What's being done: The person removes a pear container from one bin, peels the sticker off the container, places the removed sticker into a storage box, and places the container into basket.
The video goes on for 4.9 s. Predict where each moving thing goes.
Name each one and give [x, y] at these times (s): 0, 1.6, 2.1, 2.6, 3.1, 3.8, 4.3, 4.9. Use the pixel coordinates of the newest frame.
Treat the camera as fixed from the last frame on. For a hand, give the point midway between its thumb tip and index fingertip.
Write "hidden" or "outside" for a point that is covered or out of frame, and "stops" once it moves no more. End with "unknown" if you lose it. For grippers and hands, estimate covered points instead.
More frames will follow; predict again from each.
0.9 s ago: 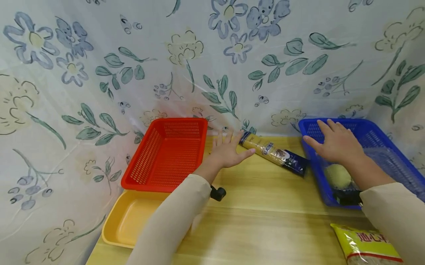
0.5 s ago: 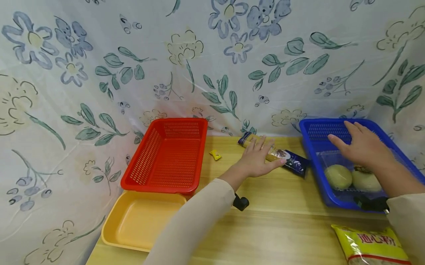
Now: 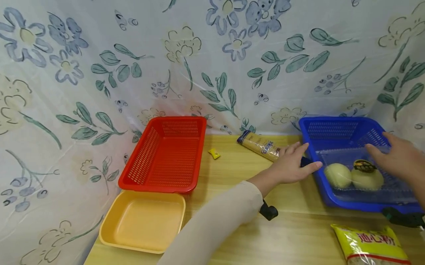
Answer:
clear plastic pear container: [363, 175] [365, 174] [367, 173] [370, 163] [371, 156] [355, 151] [336, 153] [310, 156]
black and gold sticker: [364, 166] [364, 166] [365, 165] [373, 155] [373, 147] [353, 140] [333, 142] [307, 146]
right hand: [385, 138] [409, 160] [413, 157] outside outside [411, 136] [388, 138] [352, 139]

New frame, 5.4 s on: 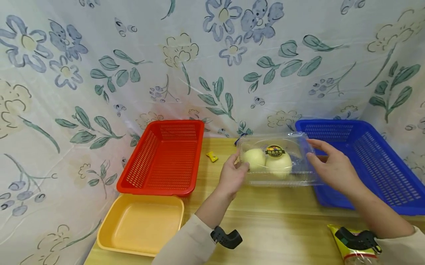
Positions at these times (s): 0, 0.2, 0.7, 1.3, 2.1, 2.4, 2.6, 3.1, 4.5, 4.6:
clear plastic pear container: [276, 160] [266, 159] [241, 160] [216, 160] [227, 168] [233, 173] [238, 179] [244, 191] [250, 196] [250, 196]
black and gold sticker: [275, 151] [264, 151] [241, 151] [215, 151] [225, 160] [232, 165] [237, 171] [245, 183] stops
left hand: [247, 155] [237, 156] [214, 156] [190, 155] [198, 163] [205, 169] [211, 173] [220, 185] [260, 184] [260, 184]
right hand: [311, 145] [299, 147] [273, 148] [248, 152] [257, 161] [263, 165] [267, 169] [272, 183] [263, 168] [263, 168]

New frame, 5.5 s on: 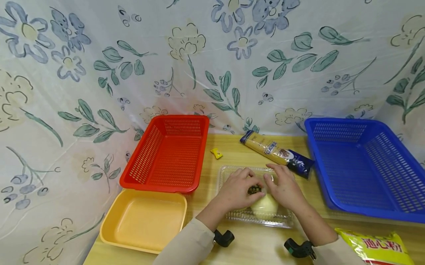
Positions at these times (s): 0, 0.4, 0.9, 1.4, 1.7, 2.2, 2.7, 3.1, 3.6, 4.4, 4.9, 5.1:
left hand: [268, 192] [267, 192] [267, 192] [264, 187] [263, 188] [262, 186] stops

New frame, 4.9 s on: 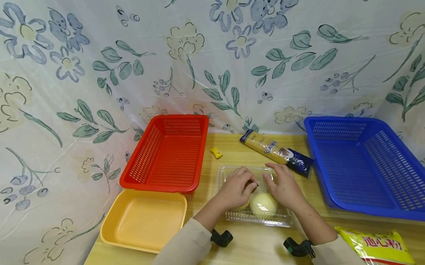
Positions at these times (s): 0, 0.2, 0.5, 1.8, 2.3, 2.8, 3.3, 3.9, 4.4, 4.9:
black and gold sticker: [252, 184] [251, 182] [250, 179] [247, 181] [221, 195] [177, 215] [166, 218] [163, 216] stops
left hand: [260, 185] [259, 183] [256, 180] [248, 176] [222, 189] [181, 209] [169, 213] [167, 208] [188, 206] [224, 194]

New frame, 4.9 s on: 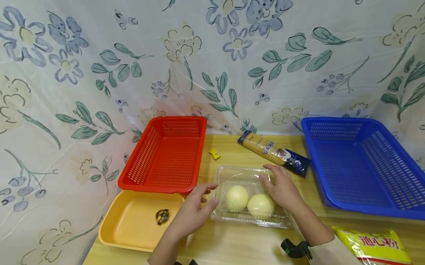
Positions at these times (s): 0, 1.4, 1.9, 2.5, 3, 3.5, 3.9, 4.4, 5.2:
clear plastic pear container: [250, 196] [249, 195] [249, 196] [249, 195] [246, 187] [228, 176] [202, 169] [169, 163] [160, 163]
left hand: [221, 194] [219, 182] [221, 184] [221, 184] [217, 176] [195, 165] [168, 159] [139, 152] [132, 153]
right hand: [266, 171] [284, 178] [284, 185] [285, 184] [285, 175] [266, 162] [238, 156] [202, 151] [187, 155]

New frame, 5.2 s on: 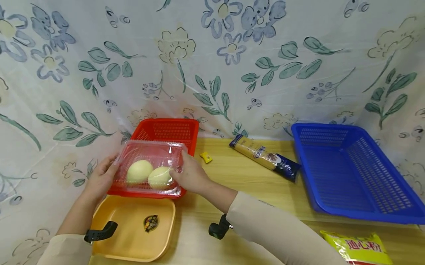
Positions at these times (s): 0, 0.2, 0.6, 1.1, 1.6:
left hand: [121, 156] [120, 157] [120, 155] [127, 162] [129, 163]
right hand: [178, 159] [177, 159] [177, 157] [178, 170] [178, 172]

